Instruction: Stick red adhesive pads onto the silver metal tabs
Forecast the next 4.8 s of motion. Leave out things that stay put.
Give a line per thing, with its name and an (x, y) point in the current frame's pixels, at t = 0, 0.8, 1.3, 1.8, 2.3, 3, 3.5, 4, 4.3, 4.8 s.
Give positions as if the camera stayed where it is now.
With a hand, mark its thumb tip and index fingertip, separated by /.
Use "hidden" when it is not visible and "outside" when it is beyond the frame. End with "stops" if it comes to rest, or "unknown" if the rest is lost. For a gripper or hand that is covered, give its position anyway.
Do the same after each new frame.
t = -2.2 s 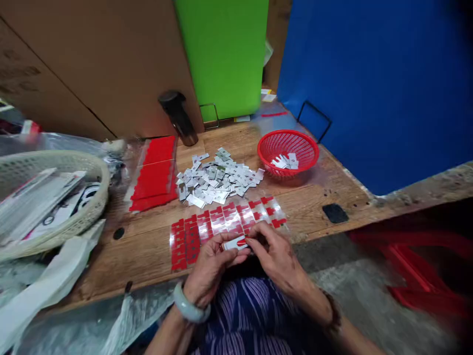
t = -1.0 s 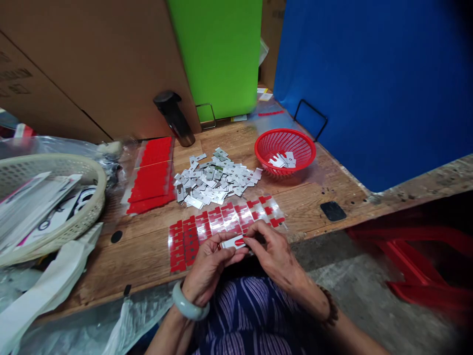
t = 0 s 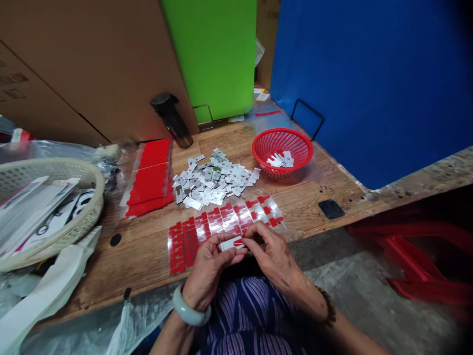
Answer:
left hand: (241, 248)/(234, 236) (241, 243)/(234, 237) (236, 241)/(233, 235) (232, 241)/(227, 234) (232, 242)/(227, 236) (234, 244)/(228, 238) (238, 242)/(233, 238) (232, 242)/(233, 236) stops
right hand: (248, 238)/(248, 242) (249, 240)/(247, 243) (246, 241)/(244, 246) (245, 239)/(241, 240) (245, 238)/(242, 241) (245, 240)/(242, 243) (243, 241)/(238, 244) (241, 248)/(231, 248) (241, 250)/(230, 253) (237, 253)/(226, 258)

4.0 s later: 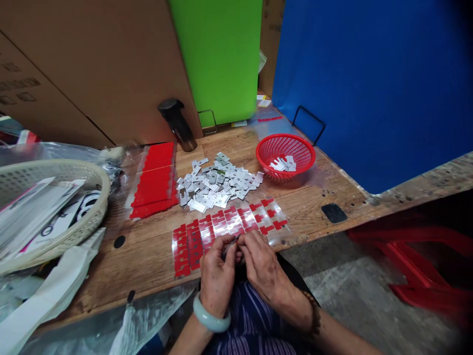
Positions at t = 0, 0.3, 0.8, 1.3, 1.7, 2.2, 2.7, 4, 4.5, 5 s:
silver metal tab: (229, 246) (230, 246) (228, 249) (227, 251) (225, 250) (224, 249) (222, 250) (221, 253) (228, 253) (234, 253)
right hand: (247, 250)/(237, 251) (247, 253)/(236, 256) (243, 256)/(232, 260) (245, 243)/(241, 245) (243, 242)/(239, 245) (242, 243)/(237, 245) (241, 245)/(234, 246) (229, 241)/(236, 245) unknown

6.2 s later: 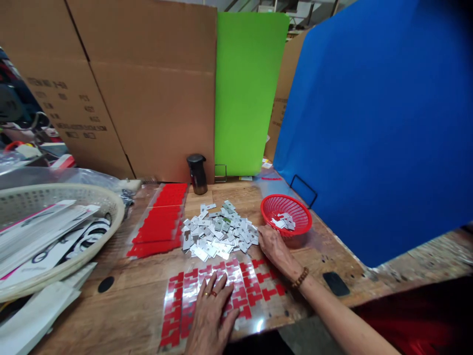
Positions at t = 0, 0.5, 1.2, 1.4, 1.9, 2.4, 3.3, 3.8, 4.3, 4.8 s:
silver metal tab: hidden (233, 279) (255, 333) (254, 331) (227, 289) (231, 280) (234, 284) (236, 278) (235, 278) (237, 284)
left hand: (230, 308)/(234, 286) (236, 285)/(236, 284) (258, 327)/(256, 336) (257, 326)/(255, 333) (228, 291)/(227, 294) (236, 279)/(233, 277) (242, 284)/(235, 279) (242, 278)/(236, 274) (239, 280)/(235, 273) (241, 294)/(237, 278)
right hand: (261, 236)/(257, 240) (237, 288)/(236, 289) (261, 317)/(255, 310) (263, 318)/(255, 302) (268, 286)/(263, 289) (260, 285)/(256, 287) (261, 290)/(254, 279) (261, 287)/(256, 290) (258, 298)/(258, 303) (263, 289)/(264, 294)

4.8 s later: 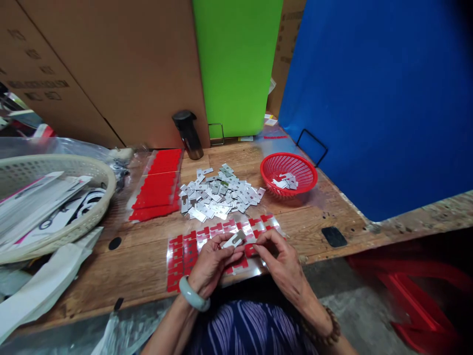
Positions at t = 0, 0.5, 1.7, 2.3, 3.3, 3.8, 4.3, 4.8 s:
silver metal tab: (234, 241) (232, 255) (232, 254) (230, 254) (227, 252) (227, 253) (226, 254) (222, 254)
red adhesive pad: (250, 250) (239, 256) (240, 255) (238, 254) (237, 252) (237, 251) (235, 253) (230, 254)
left hand: (237, 249)/(234, 235) (239, 264)/(236, 248) (241, 263)/(239, 247) (241, 259)/(238, 247) (237, 255)/(232, 246) (238, 254)/(233, 247) (236, 253)/(232, 248) (233, 256)/(228, 247)
right hand: (258, 244)/(259, 249) (249, 254)/(247, 259) (250, 253)/(248, 256) (248, 253)/(246, 257) (247, 250)/(244, 253) (247, 249)/(242, 251) (247, 249)/(240, 250) (253, 238)/(249, 229)

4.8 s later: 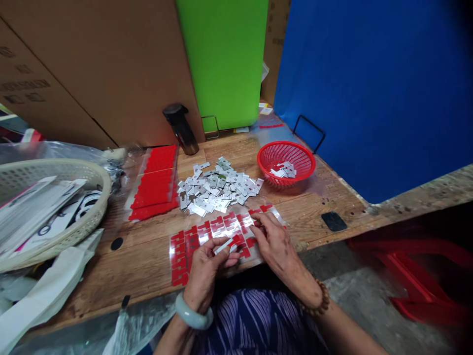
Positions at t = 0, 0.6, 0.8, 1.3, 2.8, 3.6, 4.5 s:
silver metal tab: hidden hidden hidden hidden hidden (233, 243) (224, 236)
left hand: (234, 248)/(229, 240) (235, 252)/(230, 243) (236, 251)/(232, 243) (236, 249)/(234, 245) (226, 243)/(224, 236) (234, 245)/(235, 244) (227, 238)/(225, 237)
right hand: (253, 228)/(248, 219) (234, 243)/(235, 241) (233, 244)/(236, 244) (232, 245)/(238, 248) (262, 192)/(255, 197) (240, 245)/(235, 233) (254, 217)/(251, 220)

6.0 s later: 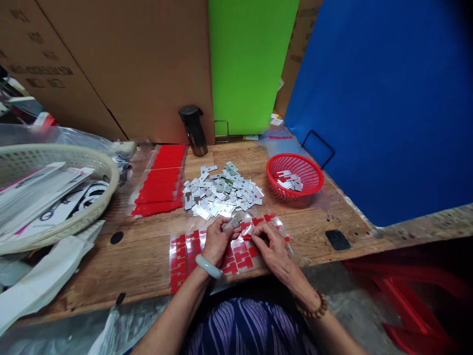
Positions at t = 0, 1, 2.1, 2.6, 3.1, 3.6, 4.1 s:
silver metal tab: (233, 223) (236, 253) (238, 253) (237, 253) (237, 254) (233, 251) (232, 251)
red adhesive pad: (250, 234) (244, 252) stops
left hand: (237, 225)/(235, 221) (243, 264)/(241, 247) (245, 264)/(243, 248) (246, 263)/(243, 248) (247, 263)/(243, 247) (244, 254)/(239, 245) (243, 255)/(238, 246)
right hand: (255, 235)/(255, 240) (251, 251)/(252, 251) stops

